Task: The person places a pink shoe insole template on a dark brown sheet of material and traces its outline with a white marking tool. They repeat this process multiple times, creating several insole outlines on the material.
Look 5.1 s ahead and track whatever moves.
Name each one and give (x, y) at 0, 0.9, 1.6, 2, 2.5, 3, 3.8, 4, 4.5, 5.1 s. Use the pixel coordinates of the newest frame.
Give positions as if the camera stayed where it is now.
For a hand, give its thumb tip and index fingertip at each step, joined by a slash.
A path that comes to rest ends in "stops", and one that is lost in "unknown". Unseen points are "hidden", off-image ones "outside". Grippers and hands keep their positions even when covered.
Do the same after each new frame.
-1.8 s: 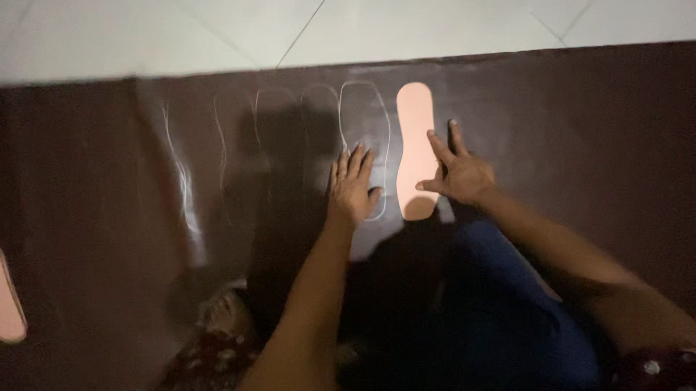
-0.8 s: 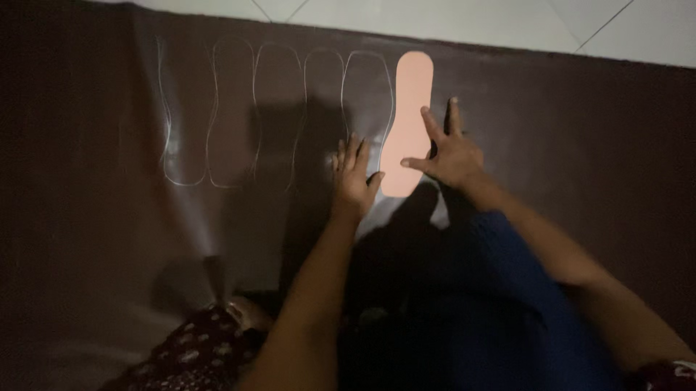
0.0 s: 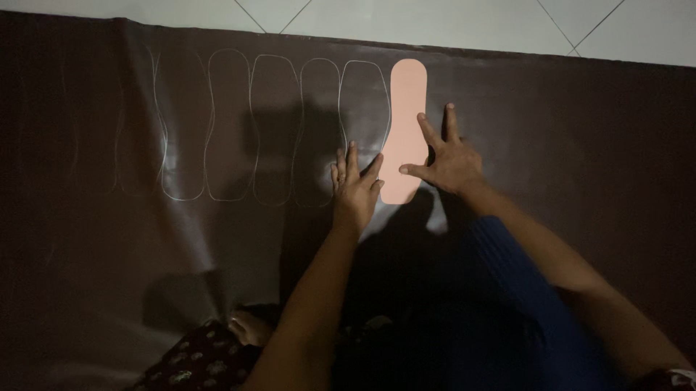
thin marking pen: hidden hidden hidden hidden hidden hidden (381, 199) (382, 201) (382, 199) (398, 141)
left hand: (383, 186)/(380, 156) (382, 191)/(380, 164) (383, 189)/(374, 155) (382, 189)/(373, 155) (381, 187)/(394, 155) (400, 194)/(404, 166) (403, 188)/(413, 164) (404, 189)/(415, 162) (402, 187)/(418, 162) (417, 195)/(412, 152)
right hand: (398, 174)/(423, 115) (400, 179)/(418, 121) (399, 177)/(420, 118) (399, 177)/(421, 119) (401, 176)/(421, 118) (402, 172)/(420, 117) (384, 197)/(385, 196) (386, 201)/(386, 200) (384, 203)/(384, 200) (402, 118)/(403, 115)

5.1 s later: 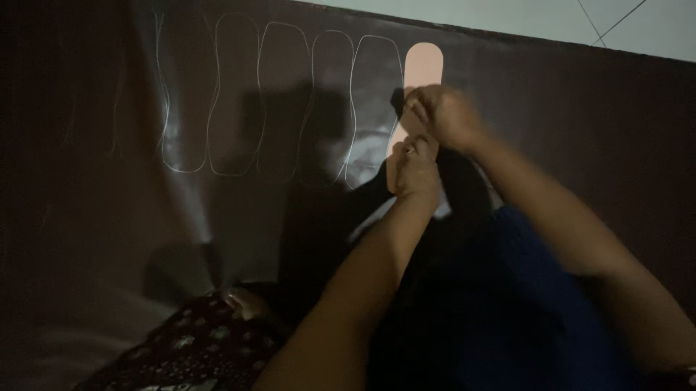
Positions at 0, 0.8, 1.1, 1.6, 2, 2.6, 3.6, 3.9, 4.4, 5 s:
pink insole template: (415, 119) (429, 108) (432, 111) (435, 115) (428, 117) (425, 115) (481, 120) (506, 142) (480, 134) (478, 130)
thin marking pen: (407, 128) (441, 28) (465, 39) (458, 153) (427, 195) (412, 195) (483, 170) (549, 137) hidden hidden
left hand: (421, 184)/(419, 141) (426, 166)/(419, 104) (434, 171)/(422, 108) (423, 180)/(428, 109) (416, 180)/(420, 112) (412, 178)/(418, 112) (448, 141)/(455, 122) (473, 132)/(503, 125) (455, 164)/(459, 119) (458, 167)/(460, 116)
right hand: (412, 105)/(413, 102) (448, 16)/(445, 22) (473, 34)/(471, 34) (459, 165)/(457, 159) (420, 209)/(421, 203) (410, 199)/(408, 197) (486, 155)/(465, 165) (525, 136)/(517, 146) (482, 170)/(505, 128) (478, 163)/(502, 122)

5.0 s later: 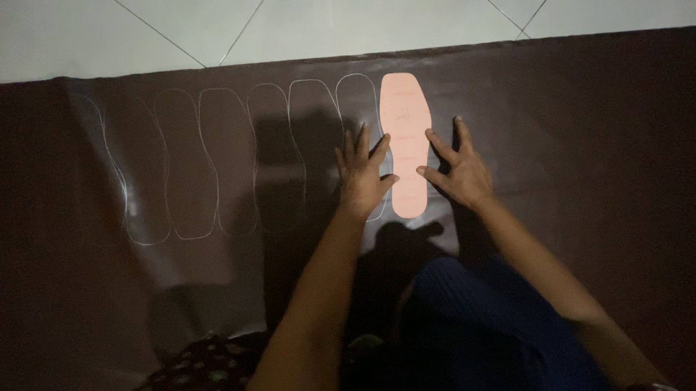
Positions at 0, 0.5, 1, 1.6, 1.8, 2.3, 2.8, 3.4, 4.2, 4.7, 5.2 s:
thin marking pen: hidden hidden hidden hidden hidden (441, 145) (392, 206) (391, 206) (381, 106) (391, 69) (424, 71)
left hand: (398, 181)/(387, 136) (397, 179)/(386, 135) (396, 179)/(385, 135) (395, 177)/(386, 137) (400, 171)/(402, 148) (435, 194)/(427, 173) (438, 215)/(427, 204) (434, 212)/(427, 204) (414, 180)/(413, 151) (404, 182)/(397, 126) (395, 176)/(396, 124)
right hand: (414, 174)/(428, 132) (416, 172)/(430, 132) (414, 172)/(427, 131) (414, 174)/(428, 132) (415, 174)/(429, 133) (454, 133)/(446, 143) (395, 209)/(397, 207) (394, 207)/(397, 206) (385, 98)/(387, 96) (398, 58)/(397, 64) (433, 66)/(433, 66)

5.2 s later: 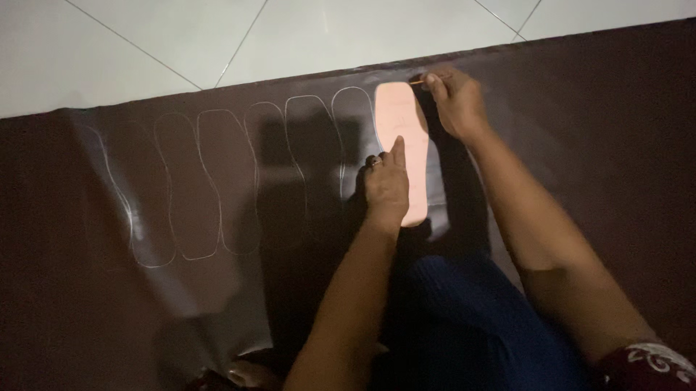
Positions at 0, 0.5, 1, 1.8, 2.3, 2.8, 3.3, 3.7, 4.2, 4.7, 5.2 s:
pink insole template: (407, 151) (411, 152) (410, 153) (408, 154) (420, 149) (418, 153) (432, 151) (490, 171) (455, 149) stops
thin marking pen: (420, 81) (432, 183) (423, 231) (428, 204) (446, 203) (453, 200) (455, 196) hidden hidden hidden hidden
left hand: (396, 186)/(394, 134) (397, 186)/(398, 137) (396, 171)/(397, 138) (400, 166)/(399, 136) (433, 178)/(428, 158) (414, 173)/(390, 155) (425, 171)/(416, 160) (473, 138)/(476, 144) (435, 179)/(435, 132) (435, 184)/(437, 132) (433, 185)/(436, 132)
right hand: (428, 76)/(428, 75) (441, 193)/(440, 186) (424, 241)/(426, 237) (433, 204)/(436, 216) (426, 211)/(428, 189) (437, 210)/(435, 188) (444, 206)/(436, 188) (510, 170)/(499, 172) (462, 183)/(472, 144) stops

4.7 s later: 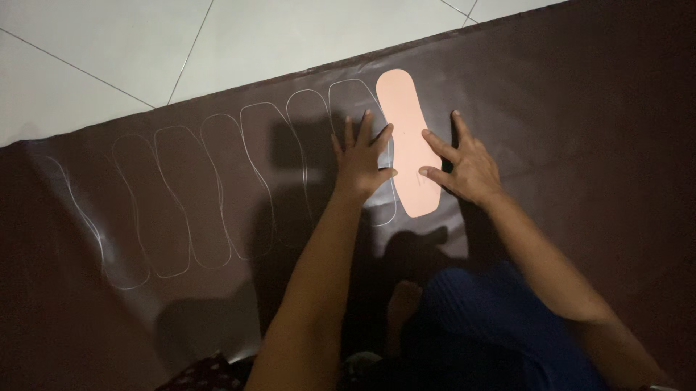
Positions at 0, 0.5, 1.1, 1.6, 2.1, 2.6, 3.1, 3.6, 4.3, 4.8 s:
thin marking pen: hidden hidden hidden hidden hidden hidden hidden hidden (403, 209) (392, 167)
left hand: (397, 177)/(391, 126) (396, 178)/(391, 125) (395, 176)/(393, 124) (401, 191)/(400, 139) (400, 192)/(398, 142) (401, 182)/(397, 141) (399, 186)/(395, 148) (435, 203)/(428, 177) (446, 210)/(441, 185) (430, 206)/(424, 183)
right hand: (419, 177)/(425, 135) (419, 176)/(425, 135) (418, 176)/(427, 135) (417, 176)/(427, 134) (417, 175)/(426, 134) (416, 175)/(426, 133) (418, 173)/(426, 134) (420, 174)/(416, 175) (403, 209)/(404, 206) (396, 162)/(398, 160)

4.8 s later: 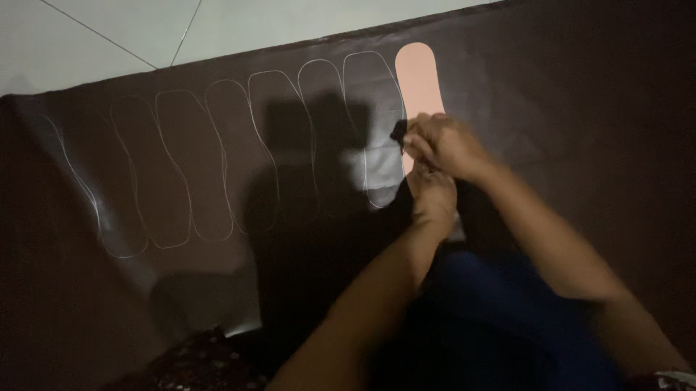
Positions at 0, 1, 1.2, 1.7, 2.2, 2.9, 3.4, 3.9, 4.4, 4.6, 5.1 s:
pink insole template: (424, 115) (422, 121) (420, 121) (419, 121) (423, 122) (421, 120) (417, 123) (410, 128) (418, 130) (478, 66) (538, 83)
thin marking pen: (406, 147) (416, 38) (426, 38) (447, 115) (441, 199) (420, 197) (451, 119) (429, 107) (481, 67) (511, 44) (562, 128)
left hand: (438, 189)/(434, 166) (421, 174)/(412, 120) (419, 161)/(415, 116) (415, 156)/(414, 110) (413, 147)/(413, 120) (415, 156)/(414, 118) (418, 190)/(394, 138) (380, 190)/(389, 158) (401, 160)/(384, 136) (435, 160)/(422, 140) (435, 156)/(431, 118)
right hand: (410, 142)/(412, 139) (419, 32)/(420, 40) (431, 29)/(434, 35) (459, 121)/(460, 120) (434, 210)/(436, 207) (421, 199)/(424, 199) (437, 131)/(452, 112) (417, 122)/(421, 125) (419, 126)/(432, 112) (498, 76)/(511, 60) (575, 110)/(569, 98)

